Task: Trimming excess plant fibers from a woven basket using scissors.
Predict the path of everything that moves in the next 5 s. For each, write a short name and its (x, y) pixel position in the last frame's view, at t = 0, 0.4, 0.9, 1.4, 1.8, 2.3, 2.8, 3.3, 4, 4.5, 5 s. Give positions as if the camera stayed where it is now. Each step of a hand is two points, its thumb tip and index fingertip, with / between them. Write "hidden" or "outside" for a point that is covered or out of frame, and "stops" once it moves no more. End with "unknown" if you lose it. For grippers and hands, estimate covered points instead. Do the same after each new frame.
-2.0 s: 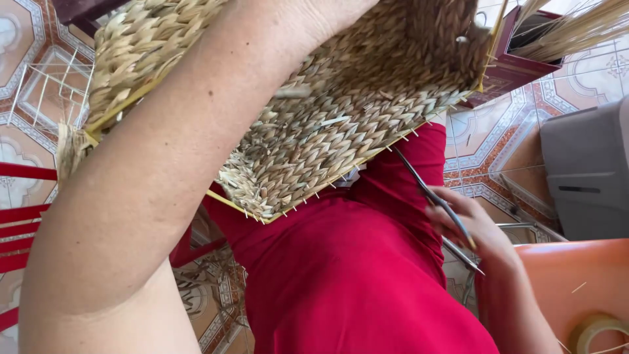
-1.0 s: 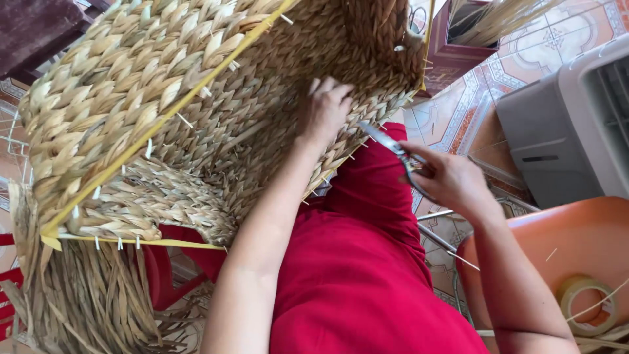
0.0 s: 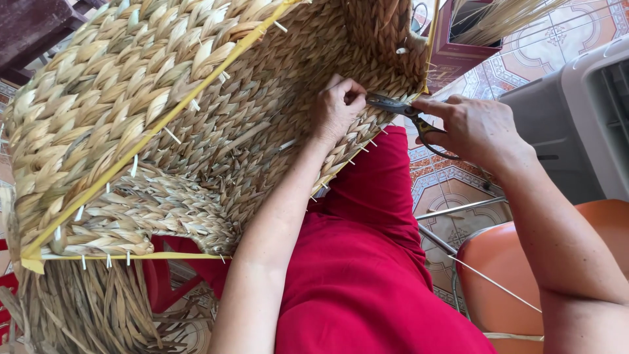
large woven fiber basket with yellow rim: (211, 118) (212, 118) (220, 123) (220, 121) (223, 122) (223, 123) (217, 116) (220, 122) (231, 126) (232, 126) (227, 137)
metal scissors: (410, 112) (403, 114) (434, 123) (431, 138) (425, 140) (392, 108) (381, 99) (369, 98) (396, 110) (376, 110) (400, 120)
left hand: (363, 95)/(361, 95) (365, 94)/(362, 95) (383, 134)/(377, 123) (385, 122)/(381, 121) (340, 100)/(339, 94) (328, 71)/(338, 60) (333, 77)/(332, 76) (333, 77)/(331, 76) (344, 87)/(338, 85) (339, 84)/(334, 84) (344, 122)/(345, 107)
right hand: (419, 140)/(416, 104) (406, 139)/(403, 102) (441, 151)/(439, 116) (445, 165)/(432, 130) (439, 166)/(429, 131) (395, 131)/(395, 96) (382, 119)/(383, 85) (374, 120)/(368, 91) (402, 127)/(401, 98) (377, 131)/(373, 98) (416, 139)/(406, 109)

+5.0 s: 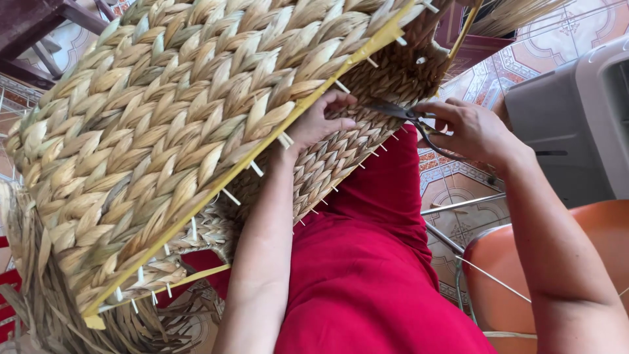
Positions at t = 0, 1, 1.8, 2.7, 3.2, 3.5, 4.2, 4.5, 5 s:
large woven fiber basket with yellow rim: (231, 133) (233, 133) (233, 131) (242, 129) (238, 130) (234, 125) (238, 121) (241, 118) (243, 119)
metal scissors: (411, 116) (386, 124) (376, 133) (377, 135) (367, 135) (373, 137) (354, 140) stops
left hand: (352, 118)/(353, 102) (324, 120)/(320, 120) (329, 118)/(327, 117) (337, 123)/(333, 123) (332, 120)/(329, 121) (291, 116)/(294, 115) (297, 110)/(293, 115) (301, 103)/(300, 99) (256, 129)/(256, 124)
right hand: (428, 136)/(418, 105) (404, 146)/(387, 114) (392, 155)/(375, 124) (388, 154)/(373, 125) (379, 147)/(363, 123) (388, 158)/(372, 129) (368, 167)/(356, 131) (367, 164)/(358, 129) (365, 162)/(352, 130)

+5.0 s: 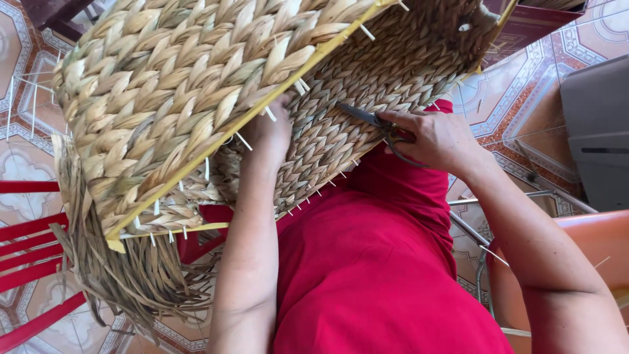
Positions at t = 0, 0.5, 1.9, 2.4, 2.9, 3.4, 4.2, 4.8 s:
large woven fiber basket with yellow rim: (270, 93) (267, 93) (266, 90) (266, 91) (274, 89) (272, 85) (276, 87) (283, 88)
metal scissors: (381, 124) (344, 156) (345, 158) (331, 189) (329, 193) (324, 187) (311, 188) (311, 177)
left hand: (282, 105)/(283, 100) (276, 136)/(277, 137) (286, 172)/(284, 167) (283, 178)/(282, 176) (268, 165)/(269, 160) (265, 184)/(267, 183) (251, 167)/(253, 168) (265, 176)/(258, 175)
right hand: (393, 147)/(382, 112) (364, 179)/(343, 145) (360, 182)/(341, 149) (356, 213)/(327, 178) (356, 211)/(325, 184) (350, 205)/(314, 175) (337, 207)/(304, 178) (330, 203)/(309, 169)

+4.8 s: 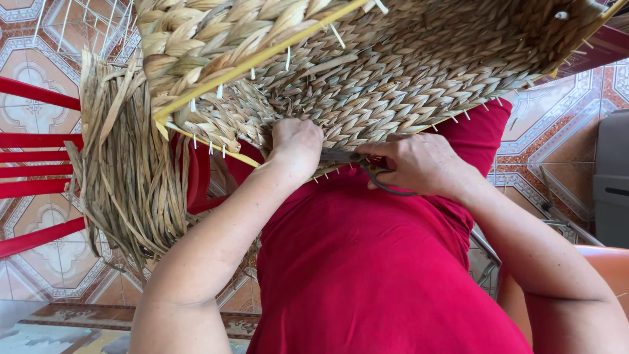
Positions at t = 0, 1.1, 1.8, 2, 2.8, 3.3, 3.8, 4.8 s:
large woven fiber basket with yellow rim: (349, 64) (343, 61) (343, 63) (340, 64) (340, 61) (338, 60) (323, 53) (330, 63)
metal scissors: (359, 158) (337, 165) (380, 151) (377, 160) (379, 142) (387, 143) (366, 131) (382, 100)
left hand: (307, 149)/(300, 147) (302, 150)/(298, 144) (303, 148)/(302, 155) (304, 147)/(301, 151) (291, 74)/(292, 48) (318, 97)/(318, 78) (292, 94)/(291, 95) (303, 96)/(305, 92)
right hand: (373, 188)/(358, 150) (353, 186)/(339, 155) (391, 178)/(380, 140) (392, 187)/(378, 147) (389, 172)/(375, 138) (397, 170)/(391, 135) (384, 155)/(369, 118) (389, 129)/(386, 90)

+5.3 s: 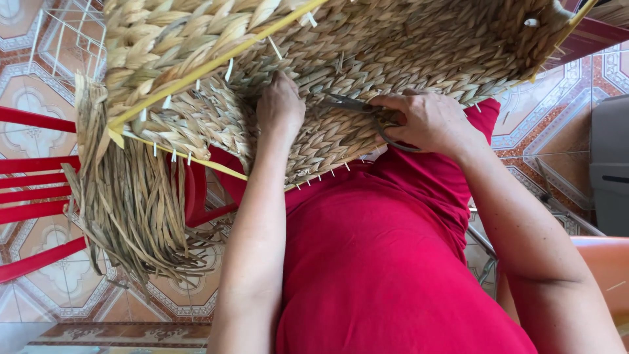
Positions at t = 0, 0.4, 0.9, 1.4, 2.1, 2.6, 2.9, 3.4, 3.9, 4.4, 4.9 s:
large woven fiber basket with yellow rim: (314, 71) (316, 69) (316, 66) (323, 65) (345, 43) (367, 31) outside outside outside (379, 108) (406, 112)
metal scissors: (371, 108) (363, 113) (370, 103) (383, 126) (500, 152) (595, 52) outside outside outside outside outside
left hand: (294, 92)/(292, 93) (304, 104)/(304, 106) (294, 93)/(290, 81) (300, 100)/(297, 95) outside outside outside outside outside outside (236, 31)/(242, 36)
right hand: (382, 135)/(375, 97) (381, 135)/(363, 102) (372, 133)/(370, 96) (395, 157)/(384, 117) (477, 156)/(492, 121) (584, 20)/(568, 24) outside outside outside outside outside

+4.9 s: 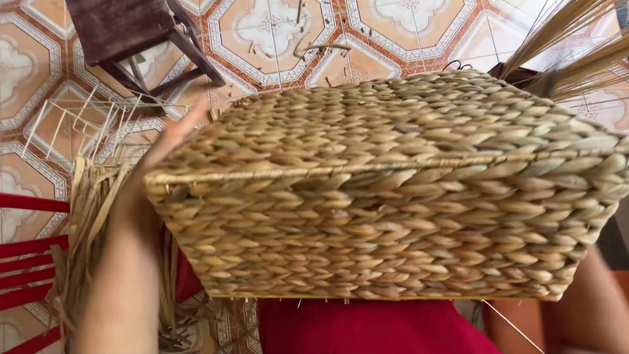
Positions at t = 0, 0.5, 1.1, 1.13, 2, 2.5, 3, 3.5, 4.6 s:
large woven fiber basket with yellow rim: (388, 187) (362, 106) (348, 121) (348, 123) (334, 136) (331, 143) (338, 131) (346, 113) (333, 115)
metal scissors: (545, 79) (536, 86) (525, 94) (534, 93) (487, 193) (367, 216) (308, 226) (307, 221) (301, 227)
left hand: (239, 124)/(241, 123) (220, 126)/(231, 121) (125, 164)/(167, 118) (131, 174)/(163, 122) (185, 148)/(164, 125) (196, 165)/(144, 139) (286, 196)/(288, 192) (271, 188)/(267, 180) (281, 147)/(274, 143)
right hand: (558, 90)/(542, 82) (514, 78)/(507, 64) (497, 86)/(501, 88) (502, 87)/(508, 89) (467, 199)/(483, 187) (367, 237)/(370, 204) (307, 243)/(309, 211) (307, 239)/(308, 214) (298, 242)/(298, 223)

